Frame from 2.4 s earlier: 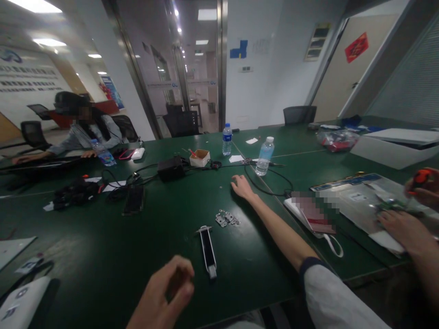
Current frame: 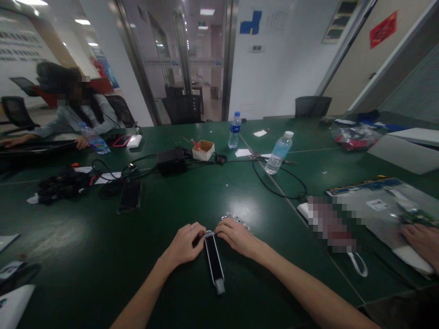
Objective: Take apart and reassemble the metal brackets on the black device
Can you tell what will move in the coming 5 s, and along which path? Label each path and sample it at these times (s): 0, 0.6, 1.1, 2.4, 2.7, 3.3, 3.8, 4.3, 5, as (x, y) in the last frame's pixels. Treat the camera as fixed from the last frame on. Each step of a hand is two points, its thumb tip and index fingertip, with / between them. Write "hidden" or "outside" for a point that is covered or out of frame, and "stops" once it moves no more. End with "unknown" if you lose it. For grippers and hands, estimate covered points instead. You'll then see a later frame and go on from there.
right hand: (219, 234)/(214, 235) (235, 218)/(233, 214) (237, 220)/(235, 216) (211, 243)/(207, 242) (211, 242)/(207, 241) (212, 241)/(208, 239) (211, 241)/(209, 238) (220, 232)/(217, 231) (221, 232)/(221, 231)

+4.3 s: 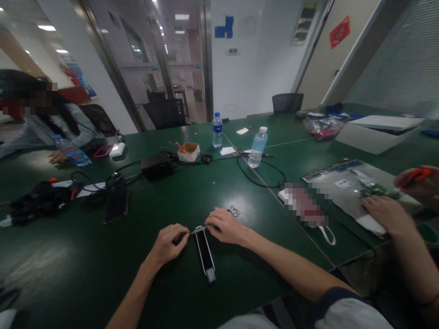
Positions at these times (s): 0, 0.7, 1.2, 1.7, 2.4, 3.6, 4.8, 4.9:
right hand: (208, 227)/(205, 226) (210, 227)/(210, 227) (210, 229)/(209, 230) (211, 229)/(210, 231) (211, 226)/(211, 224) (223, 212)/(223, 212) (214, 218)/(212, 217) (210, 223)/(208, 223)

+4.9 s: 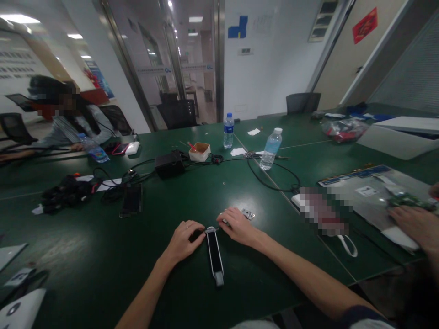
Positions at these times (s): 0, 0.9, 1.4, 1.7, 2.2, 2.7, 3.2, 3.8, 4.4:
right hand: (221, 223)/(218, 223) (212, 236)/(214, 233) (221, 229)/(220, 230) (220, 230)/(220, 231) (229, 215)/(228, 215) (239, 218)/(237, 217) (239, 225)/(236, 225) (237, 233)/(237, 229) (224, 230)/(223, 232)

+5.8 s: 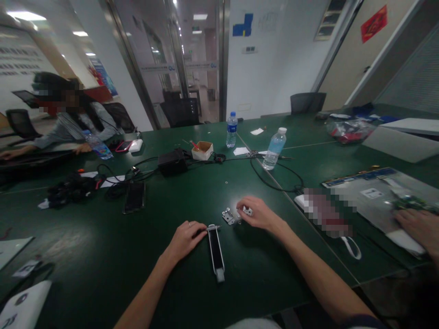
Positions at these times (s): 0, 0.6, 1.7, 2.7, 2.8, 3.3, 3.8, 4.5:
small metal nut: hidden (239, 222) (239, 222) (237, 222) (237, 222) (236, 222) (220, 225) (219, 226)
right hand: (240, 212)/(238, 212) (251, 222)/(246, 221) (247, 221)/(243, 220) (244, 226)/(240, 225) (244, 226)/(241, 225) (240, 222)/(239, 221) (224, 227)/(219, 227) (223, 228)/(219, 227)

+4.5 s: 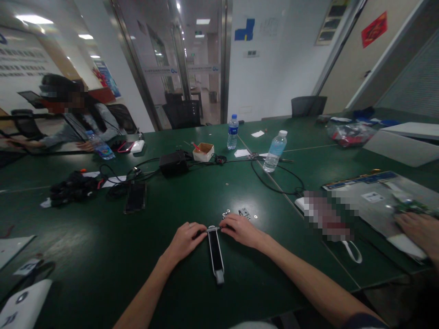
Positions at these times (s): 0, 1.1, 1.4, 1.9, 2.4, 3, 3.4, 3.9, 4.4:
right hand: (223, 230)/(220, 229) (222, 230)/(218, 228) (221, 230)/(219, 227) (220, 231)/(218, 227) (222, 232)/(217, 227) (236, 211)/(233, 208) (248, 217)/(246, 213) (245, 214)/(242, 210) (247, 221)/(246, 216)

